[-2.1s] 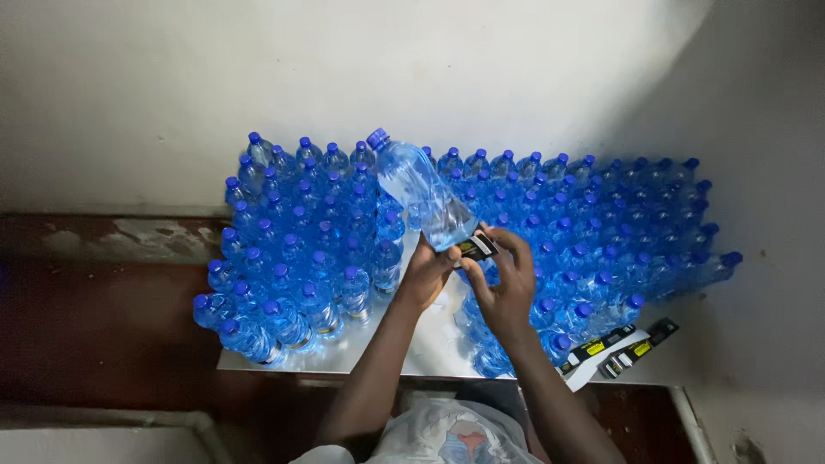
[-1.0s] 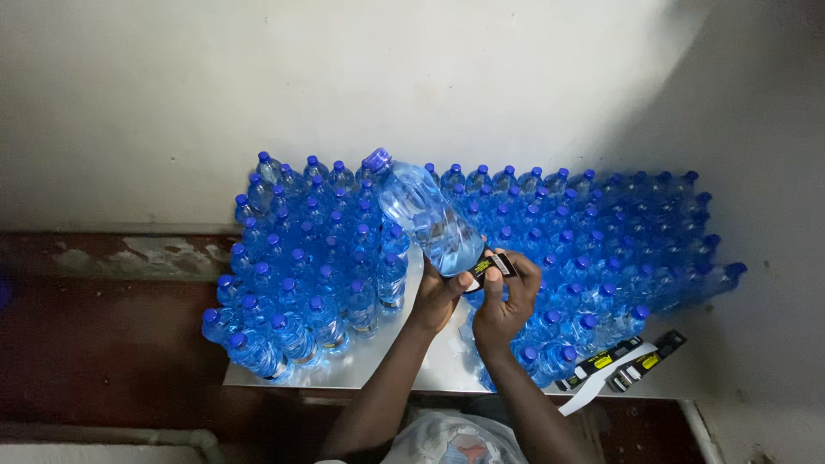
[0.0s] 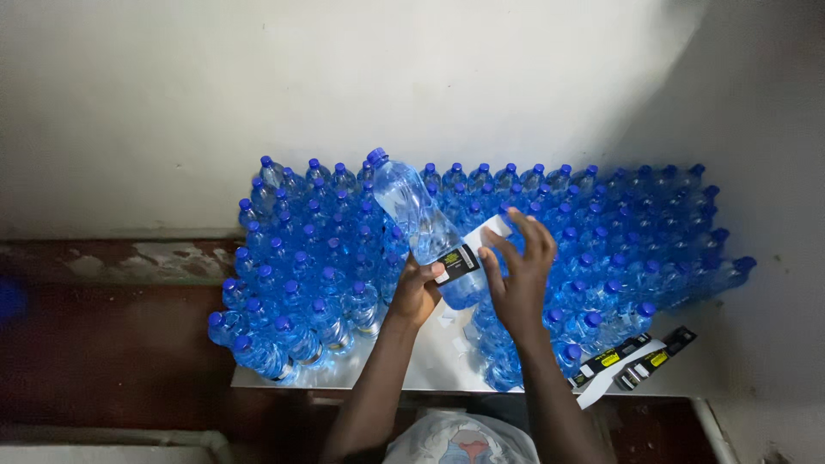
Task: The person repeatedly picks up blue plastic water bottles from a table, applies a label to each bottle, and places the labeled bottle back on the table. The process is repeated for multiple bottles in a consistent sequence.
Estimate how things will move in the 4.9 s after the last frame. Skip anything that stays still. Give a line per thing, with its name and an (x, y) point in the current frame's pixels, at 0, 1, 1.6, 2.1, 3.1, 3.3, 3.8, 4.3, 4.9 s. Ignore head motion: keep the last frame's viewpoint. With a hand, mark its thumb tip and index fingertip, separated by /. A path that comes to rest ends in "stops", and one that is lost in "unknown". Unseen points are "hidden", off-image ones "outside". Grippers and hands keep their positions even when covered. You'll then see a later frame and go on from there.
blue plastic water bottle: (427, 232) (424, 252) (431, 256) (419, 256) (406, 237) (410, 242) (408, 247) (428, 240) (414, 234)
black and yellow label strip: (458, 263) (443, 282) (447, 287) (434, 279) (436, 282) (440, 288) (448, 290) (475, 290) (455, 282)
left hand: (444, 265)/(438, 228) (434, 282)/(437, 246) (436, 287)/(440, 254) (424, 282)/(429, 252) (438, 291)/(433, 250) (438, 289)/(432, 249) (441, 296)/(429, 249) (449, 280)/(435, 237) (455, 290)/(424, 241)
right hand: (482, 247)/(483, 233) (482, 251)/(484, 257) (476, 261)/(473, 251) (479, 273)/(477, 268) (436, 309)/(434, 282) (434, 311)/(444, 265) (449, 293)/(461, 293) (494, 278)/(498, 292) (458, 323)/(460, 291)

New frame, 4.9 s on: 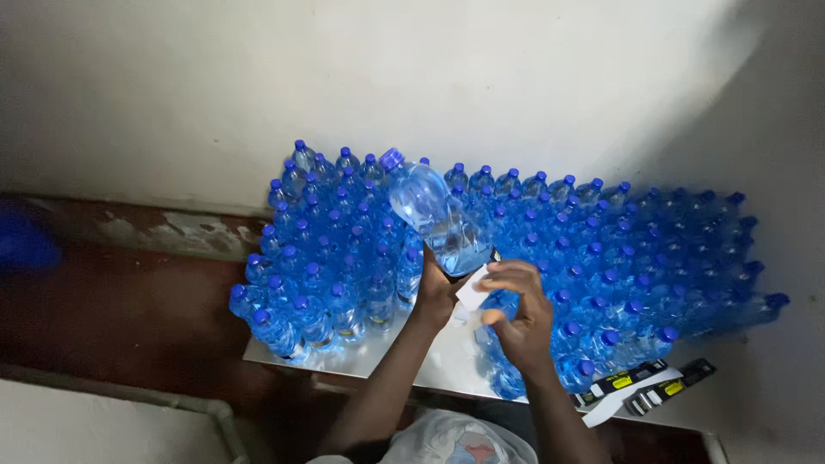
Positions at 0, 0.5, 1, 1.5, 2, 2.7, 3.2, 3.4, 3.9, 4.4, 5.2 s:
blue plastic water bottle: (441, 227) (440, 232) (432, 232) (410, 227) (412, 234) (421, 250) (408, 283) (381, 317) (344, 378) (396, 325) (412, 291)
black and yellow label strip: (478, 277) (481, 273) (474, 270) (449, 250) (454, 257) (472, 280) (455, 312) (425, 344) (370, 391) (414, 338) (401, 331)
left hand: (476, 285)/(450, 234) (480, 271)/(451, 236) (471, 268)/(440, 228) (446, 259)/(419, 221) (455, 263)/(431, 224) (448, 276)/(439, 238) (426, 320)/(423, 258) (403, 342)/(394, 300) (365, 380)/(324, 371) (417, 325)/(384, 321) (425, 297)/(376, 319)
right hand: (480, 316)/(484, 286) (476, 284)/(482, 282) (469, 278)/(482, 281) (505, 272)/(507, 270) (494, 267)/(486, 249) (490, 264)/(499, 276) (463, 272)/(462, 272) (436, 321)/(436, 315) (460, 391)/(457, 391) (482, 399)/(479, 399) (641, 436)/(635, 443)

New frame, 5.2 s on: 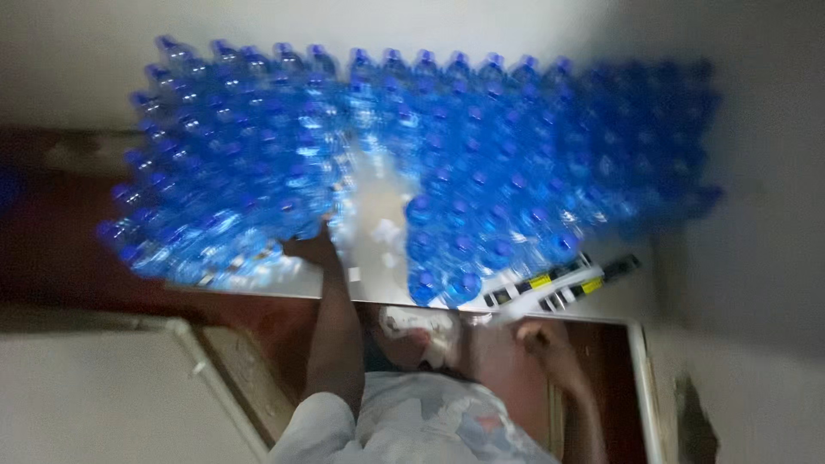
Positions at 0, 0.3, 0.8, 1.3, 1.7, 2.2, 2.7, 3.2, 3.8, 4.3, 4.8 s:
blue plastic water bottle: (309, 204) (304, 225) stops
blue plastic water bottle: hidden (404, 143) (404, 143) (404, 143) (399, 145) (326, 152) (344, 157) (350, 148) (343, 153) (326, 146) (371, 125)
black and yellow label strip: (541, 291) (541, 291) (533, 303) (547, 301) (589, 187) (414, 163) (392, 149) (378, 185) (387, 183) (373, 177) (385, 177)
left hand: (324, 209)/(268, 236) (345, 234)/(286, 241) (366, 261)/(353, 255) (405, 190)/(393, 170) (413, 134)/(379, 122) (278, 114)/(286, 138) (295, 137)/(306, 129) (305, 146)/(313, 141) (299, 127)/(294, 120) (266, 110)/(265, 127) (319, 162)/(326, 129)
right hand: (525, 332)/(519, 339) (540, 306)/(543, 319) (511, 311)/(510, 328) (550, 302)/(553, 299) (549, 246)/(553, 235) (405, 185)/(412, 157) (391, 170)/(390, 146) (363, 192)/(362, 177) (368, 212)/(383, 152) (351, 206)/(366, 150) (379, 186)/(373, 169)

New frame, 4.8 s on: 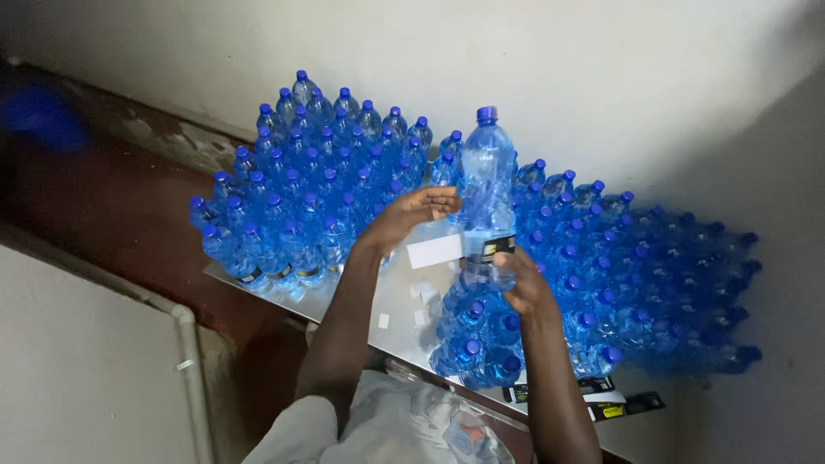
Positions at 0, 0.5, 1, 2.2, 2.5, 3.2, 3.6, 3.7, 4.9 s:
blue plastic water bottle: (487, 200) (465, 199) (445, 195) (437, 182) (441, 185) (447, 189) (450, 189) (446, 188) (413, 188)
black and yellow label strip: (485, 246) (483, 250) (469, 246) (466, 233) (478, 237) (484, 242) (490, 237) (489, 236) (457, 213)
left hand: (441, 216)/(452, 192) (476, 245)/(483, 219) (456, 243)/(462, 208) (461, 226)/(465, 194) (473, 235)/(476, 200) (463, 225)/(475, 197) (479, 242)/(478, 198) (480, 239)/(478, 196) (450, 223)/(436, 183)
right hand: (485, 253)/(481, 236) (516, 263)/(511, 245) (489, 229)/(483, 218) (463, 248)/(463, 225) (459, 251)/(481, 212) (511, 236)/(521, 247) (514, 231)/(521, 243) (511, 232)/(520, 243) (489, 241)/(493, 226)

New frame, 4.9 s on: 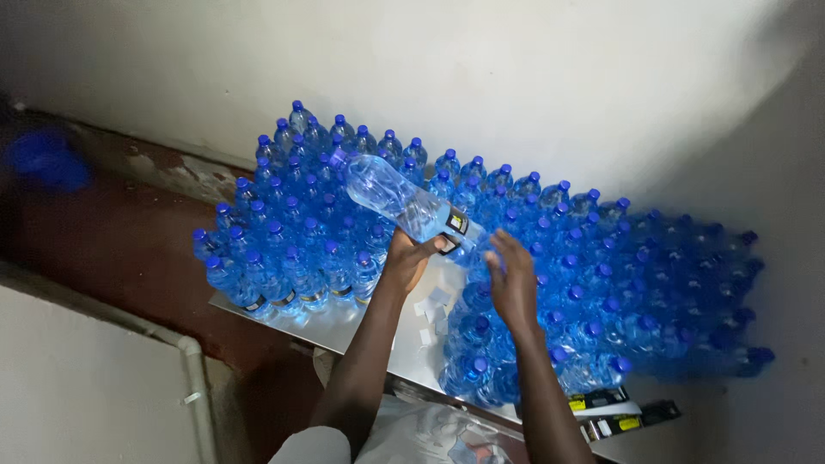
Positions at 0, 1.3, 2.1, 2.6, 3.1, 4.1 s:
blue plastic water bottle: (409, 208) (367, 271) (284, 298) (292, 305) stops
blue plastic water bottle: hidden (438, 203) (438, 203) (438, 203) (438, 203) (436, 228)
black and yellow label strip: (454, 229) (399, 297) hidden hidden hidden hidden
left hand: (447, 240)/(431, 201) (386, 289)/(381, 253) (295, 279)/(256, 289) (332, 298)/(283, 309) (436, 297)/(421, 278) (450, 232)/(422, 215)
right hand: (487, 255)/(490, 240) (445, 273)/(442, 265) (671, 397)/(655, 396) (577, 417)/(583, 439) (565, 405)/(570, 428) (615, 346)/(610, 332)

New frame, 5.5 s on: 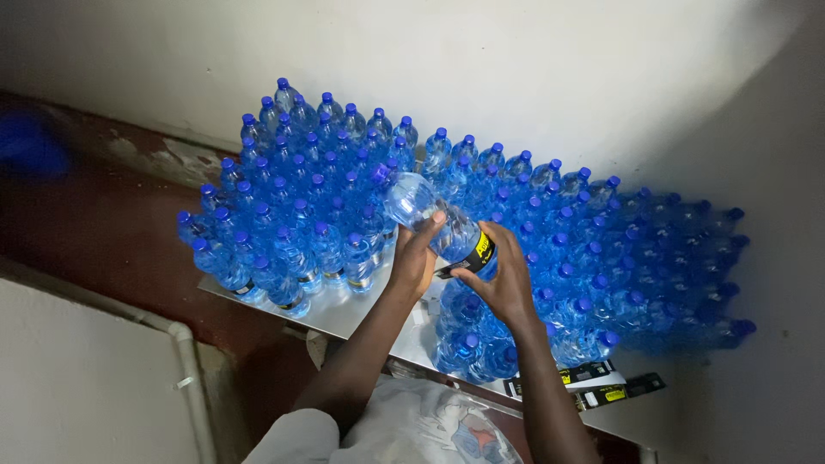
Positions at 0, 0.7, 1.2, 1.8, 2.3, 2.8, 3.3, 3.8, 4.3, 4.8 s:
blue plastic water bottle: (437, 220) (438, 224) (467, 212) (452, 201) (425, 214) (399, 229) (405, 221) (410, 213) (412, 212) (430, 205)
black and yellow label strip: (476, 254) (472, 262) (475, 271) (471, 258) (446, 266) (416, 256) (430, 258) (437, 248) (443, 257) (462, 251)
left hand: (442, 213)/(421, 190) (451, 212)/(410, 191) (456, 226)/(449, 211) (458, 257)/(462, 221) (436, 263)/(438, 225) (410, 255)/(412, 223) (425, 259)/(427, 219) (427, 255)/(432, 225) (433, 250)/(433, 214) (449, 245)/(449, 204)
right hand: (452, 273)/(480, 226) (448, 277)/(476, 228) (462, 272)/(481, 247) (529, 251)/(530, 250) (461, 243)/(459, 238) (479, 237)/(479, 227) (476, 235)/(465, 233) (427, 289)/(426, 263) (434, 276)/(445, 258) (478, 240)/(482, 255)

